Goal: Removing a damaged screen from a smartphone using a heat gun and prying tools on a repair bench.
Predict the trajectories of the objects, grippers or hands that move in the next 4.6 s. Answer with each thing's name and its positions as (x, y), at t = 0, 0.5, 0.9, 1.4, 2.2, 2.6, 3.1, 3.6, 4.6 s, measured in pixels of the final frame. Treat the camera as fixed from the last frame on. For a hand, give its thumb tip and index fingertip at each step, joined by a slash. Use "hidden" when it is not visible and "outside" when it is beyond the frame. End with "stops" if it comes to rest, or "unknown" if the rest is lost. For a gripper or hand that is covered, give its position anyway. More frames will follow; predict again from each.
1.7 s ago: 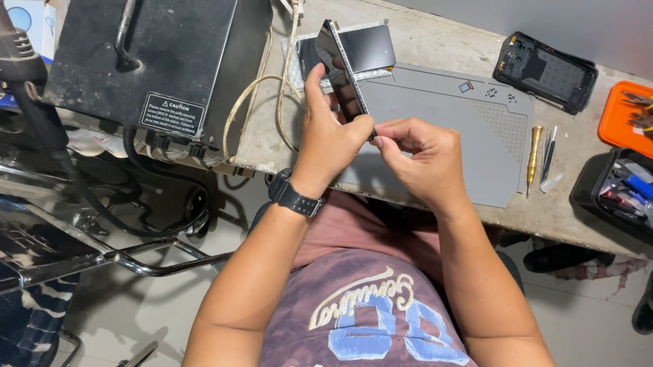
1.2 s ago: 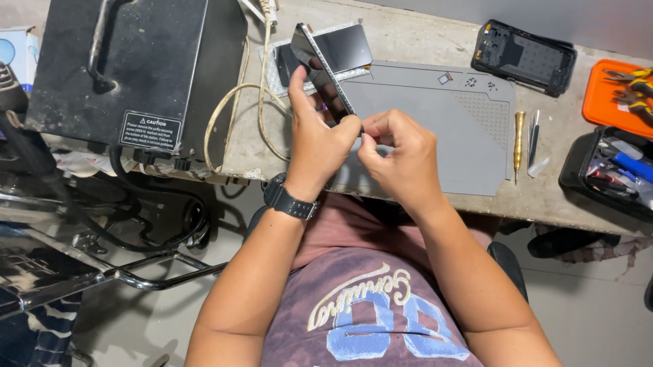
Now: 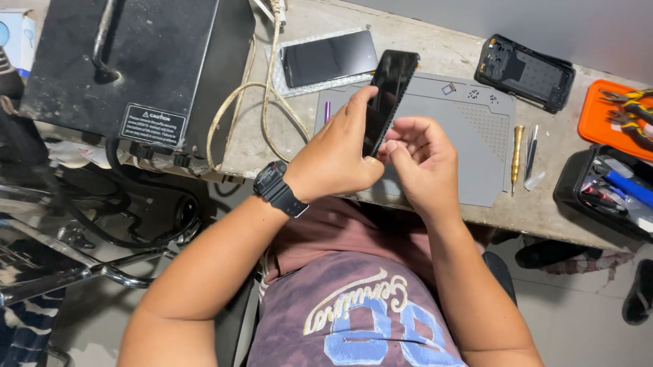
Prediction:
black smartphone without back cover: (389, 100) (402, 122) (409, 131) (411, 133) (407, 131) (408, 132) (416, 132) (416, 134) (396, 132)
left hand: (373, 160)/(377, 85) (359, 168)/(383, 108) (366, 167)/(384, 120) (367, 169)/(383, 125) (360, 152)/(373, 129) (364, 156)/(373, 133) (369, 169)/(376, 149) (373, 176)/(382, 152) (356, 184)/(366, 143)
right hand: (393, 143)/(398, 125) (386, 156)/(407, 124) (381, 161)/(410, 133) (383, 157)/(411, 132) (383, 151)/(410, 134) (382, 152)/(410, 134) (384, 158)/(411, 137) (386, 163)/(412, 139) (405, 156)/(410, 146)

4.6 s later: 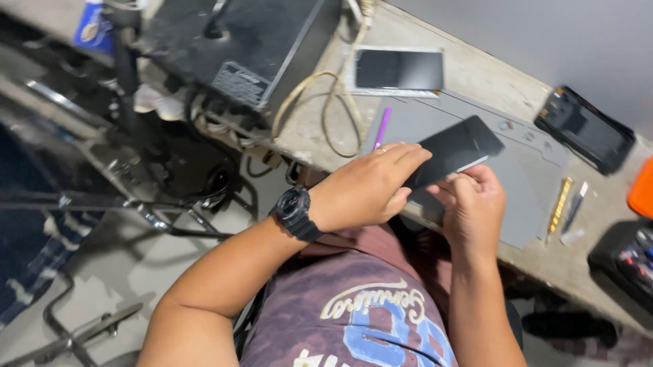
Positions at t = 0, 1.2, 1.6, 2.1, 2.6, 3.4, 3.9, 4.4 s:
black smartphone without back cover: (452, 152) (389, 145) (391, 145) (389, 147) (389, 150) (389, 150) (392, 149) (406, 152)
left hand: (404, 189)/(426, 153) (249, 126)/(252, 136) (226, 132)/(224, 117) (224, 113)/(227, 121) (216, 108)/(227, 134) (255, 125)/(254, 141) (249, 121)/(252, 144) (225, 148)/(234, 153)
right hand: (451, 178)/(458, 171) (402, 166)/(408, 164) (407, 166)/(413, 164) (404, 168)/(411, 166) (402, 170)/(410, 167) (403, 170)/(411, 168) (405, 168)/(413, 165) (414, 172)/(424, 164)

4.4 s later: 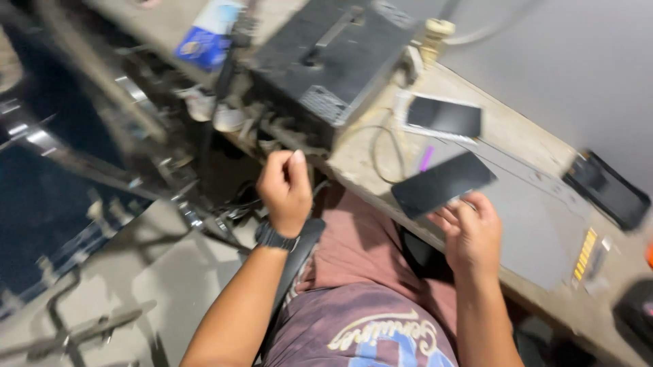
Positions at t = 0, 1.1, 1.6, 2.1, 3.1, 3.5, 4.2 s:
black smartphone without back cover: (444, 185) (519, 204) (527, 201) (540, 212) (585, 221) (582, 218) (567, 203)
left hand: (293, 155)/(298, 161) (495, 228)/(514, 187) (510, 225)/(528, 183) (519, 231)/(558, 186) (562, 239)/(594, 189) (565, 236)/(590, 186) (562, 219)/(572, 169)
right hand: (450, 203)/(460, 197) (498, 233)/(505, 221) (502, 233)/(508, 223) (502, 231)/(514, 221) outside outside outside

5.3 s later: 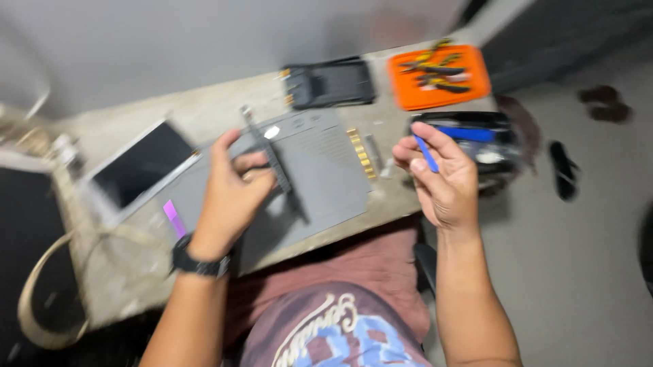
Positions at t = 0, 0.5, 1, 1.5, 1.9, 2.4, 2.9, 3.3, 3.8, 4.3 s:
black smartphone without back cover: (267, 153) (246, 168) (237, 176) (220, 174) (214, 179) (214, 183) (220, 187) (222, 188) (223, 189) (226, 192)
blue plastic pry tool: (426, 154) (206, 234) (144, 264) (122, 293) (143, 279) (163, 267) (180, 258) (187, 258) (187, 256) (177, 271)
left hand: (270, 179)/(233, 136) (251, 185)/(216, 152) (238, 191)/(213, 162) (232, 191)/(189, 165) (236, 195)/(177, 173) (238, 194)/(173, 179) (247, 199)/(173, 187) (251, 203)/(175, 190) (247, 205)/(175, 186) (250, 209)/(181, 196)
right hand: (414, 162)/(417, 128) (286, 189)/(284, 177) (257, 195)/(261, 187) (253, 211)/(255, 211) (254, 217)/(254, 219) (255, 219)/(254, 221) (256, 227)/(256, 224) (260, 221)/(260, 225) (261, 216)/(265, 218) (254, 226)/(256, 230)

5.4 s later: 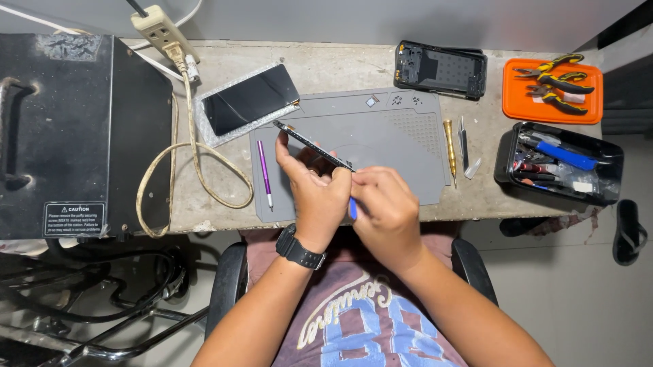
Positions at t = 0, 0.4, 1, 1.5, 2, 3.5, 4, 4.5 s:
black smartphone without back cover: (316, 150) (319, 139) (362, 136) (348, 156) (347, 160) (344, 141) stops
blue plastic pry tool: (353, 202) (361, 188) (322, 213) stops
left hand: (338, 174)/(280, 135) (345, 167)/(284, 130) (346, 180)/(346, 104) (332, 182)/(369, 132) (325, 177)/(356, 140) (56, 303)/(59, 301) (119, 247)/(124, 232) (140, 233)/(132, 226)
right hand: (350, 186)/(351, 193) (357, 180)/(353, 176) (395, 144)/(411, 103) (383, 177)/(381, 156) (390, 174)/(380, 158) (11, 293)/outside outside outside

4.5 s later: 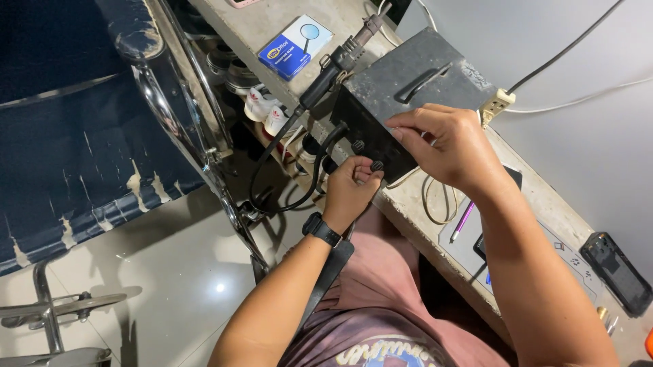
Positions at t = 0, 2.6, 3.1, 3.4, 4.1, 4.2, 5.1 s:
black heat gun handpiece with hose: (329, 77) outside outside outside outside outside outside
left hand: (377, 175)/(370, 166) (465, 254)/(481, 251) (475, 252)/(513, 236) (482, 256)/(516, 243) (496, 250)/(515, 235) (479, 247)/(513, 234) (472, 241)/(505, 230)
right hand: (398, 131)/(388, 124) outside outside outside outside outside outside

